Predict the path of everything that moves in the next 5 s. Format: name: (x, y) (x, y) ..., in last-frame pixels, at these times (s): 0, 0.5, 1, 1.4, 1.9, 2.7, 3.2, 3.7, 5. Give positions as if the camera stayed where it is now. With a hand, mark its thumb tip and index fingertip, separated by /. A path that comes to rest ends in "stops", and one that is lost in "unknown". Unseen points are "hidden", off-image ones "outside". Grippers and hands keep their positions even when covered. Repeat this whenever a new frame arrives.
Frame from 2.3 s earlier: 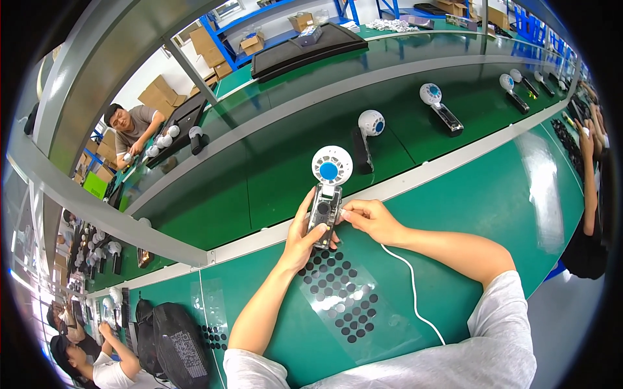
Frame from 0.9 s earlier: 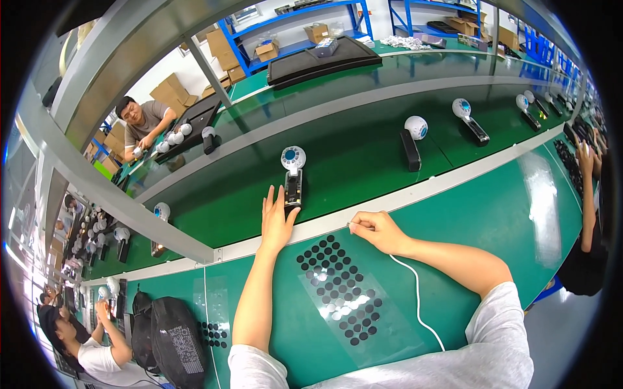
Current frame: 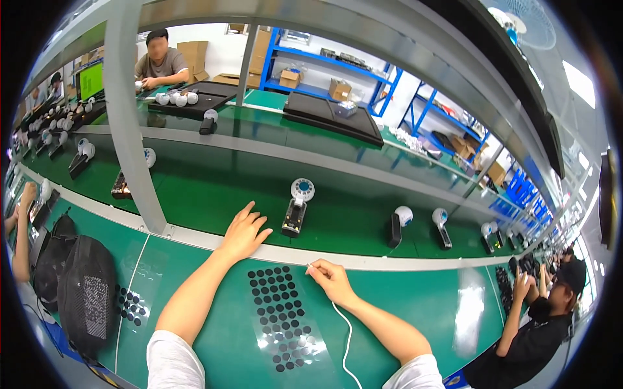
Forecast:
white and black handheld fan: (134, 173) (134, 173) (134, 173) (134, 173) (178, 176) (242, 180) (343, 234) (358, 238) (412, 225)
left hand: (267, 232)/(264, 219) (263, 233)/(261, 221) (243, 221)/(240, 203) (200, 207)/(186, 184) (178, 196)/(159, 186) (228, 203)/(230, 199) (292, 257)/(291, 231) (297, 264)/(299, 234) (277, 214)/(272, 194)

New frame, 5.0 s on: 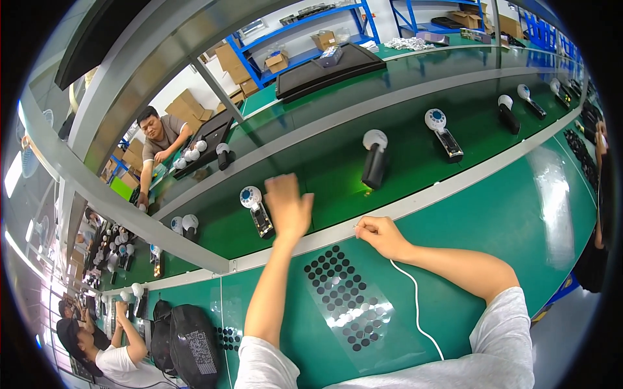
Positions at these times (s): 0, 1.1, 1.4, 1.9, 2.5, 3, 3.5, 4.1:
white and black handheld fan: (256, 211) (331, 213) (335, 214) (342, 217) (342, 215) (299, 173) (455, 134) (455, 134)
white and black handheld fan: (191, 227) (191, 227) (191, 227) (191, 227) (191, 227) (191, 227) (231, 216) (294, 206)
left hand: (305, 199)/(291, 185) (328, 236)/(323, 212) (332, 238)/(323, 210) (343, 247)/(329, 212) (345, 255)/(333, 212) (317, 202)/(294, 178) (243, 228)/(225, 224) (301, 221)/(308, 210)

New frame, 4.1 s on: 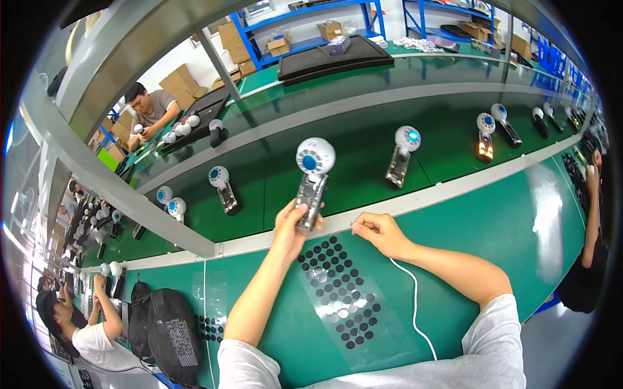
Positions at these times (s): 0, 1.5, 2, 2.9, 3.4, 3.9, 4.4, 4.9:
white and black handheld fan: (311, 185) (440, 130) stops
white and black handheld fan: (223, 189) (223, 189) (304, 182) (352, 200) (359, 202) (311, 155) (375, 149) (375, 149)
white and black handheld fan: (177, 213) (177, 213) (177, 213) (177, 213) (177, 213) (177, 213) (260, 192) (315, 185)
left hand: (304, 205)/(311, 195) (304, 170)/(288, 154) (301, 201)/(293, 192) (338, 230)/(332, 201) (346, 244)/(336, 199) (308, 188)/(289, 167) (264, 208)/(252, 198) (305, 206)/(300, 197)

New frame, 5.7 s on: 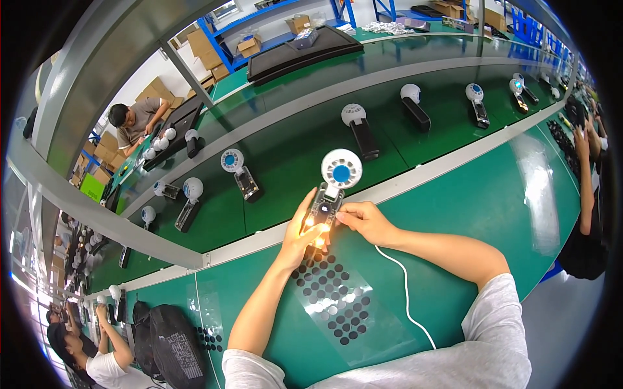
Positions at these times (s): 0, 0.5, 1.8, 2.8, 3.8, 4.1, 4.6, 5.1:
white and black handheld fan: (331, 197) (333, 195) (418, 121) stops
white and black handheld fan: (238, 174) (238, 174) (299, 180) (307, 201) (318, 140) (419, 137) stops
white and black handheld fan: (189, 202) (189, 202) (189, 202) (189, 202) (189, 202) (189, 202) (295, 169) (317, 197)
left hand: (326, 226)/(316, 191) (329, 224)/(317, 187) (289, 202)/(301, 198) (320, 222)/(311, 190) (331, 169)/(318, 141) (268, 159)/(253, 154) (300, 183)/(305, 179) (317, 219)/(314, 190)
right hand: (342, 215)/(340, 222) (339, 211)/(341, 219) (334, 222)/(337, 228) (339, 215)/(337, 222) (333, 224)/(337, 230) (331, 227)/(334, 232) (335, 224)/(337, 231) (339, 212)/(336, 220)

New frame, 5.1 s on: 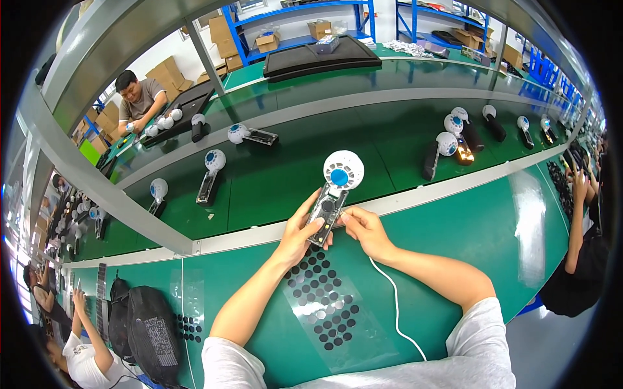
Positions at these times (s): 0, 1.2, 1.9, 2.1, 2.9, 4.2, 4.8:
white charging cable: (395, 290) (386, 281) (386, 281) (386, 281) (397, 301) (399, 299) (399, 297)
white and black handheld fan: (333, 197) (478, 147) stops
white and black handheld fan: (251, 135) (251, 135) (235, 178) (197, 247) (328, 231) (380, 125) (426, 119)
white and black handheld fan: (210, 176) (210, 176) (210, 176) (210, 176) (210, 176) (210, 176) (337, 154)
left hand: (324, 221)/(323, 192) (284, 213)/(284, 202) (276, 221)/(262, 203) (286, 229)/(266, 205) (318, 263)/(301, 215) (350, 156)/(347, 126) (330, 166)/(327, 171)
right hand: (345, 217)/(341, 225) (315, 197)/(311, 173) (293, 186)/(305, 194) (296, 255)/(308, 237) (338, 252)/(339, 250) (350, 234)/(352, 241) (348, 236)/(350, 243)

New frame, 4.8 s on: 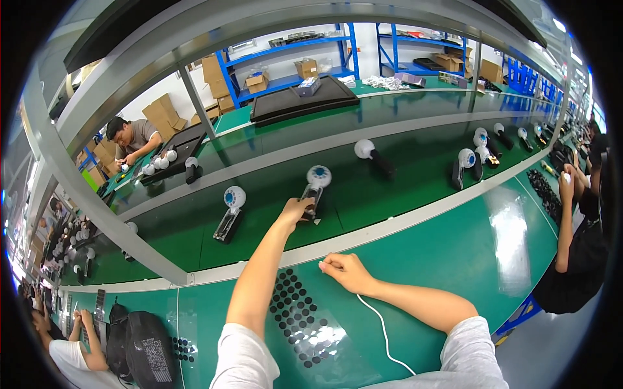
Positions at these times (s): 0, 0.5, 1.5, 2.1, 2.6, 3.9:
white charging cable: (382, 319) (368, 319) (362, 315) (363, 314) (364, 313) (368, 311)
white and black handheld fan: (313, 192) (281, 236) (359, 171) stops
white and black handheld fan: (230, 213) (230, 213) (230, 213) (288, 210) (286, 233) (303, 187)
left hand: (311, 202)/(310, 208) (288, 258)/(291, 241) (303, 211)/(296, 189) (293, 224)/(291, 220) (292, 256)/(290, 230) (231, 230)/(220, 216)
right hand: (326, 265)/(329, 271) (313, 254)/(311, 259) (305, 263)/(307, 268) (306, 261)/(308, 266) (310, 252)/(307, 257) (310, 261)/(311, 266)

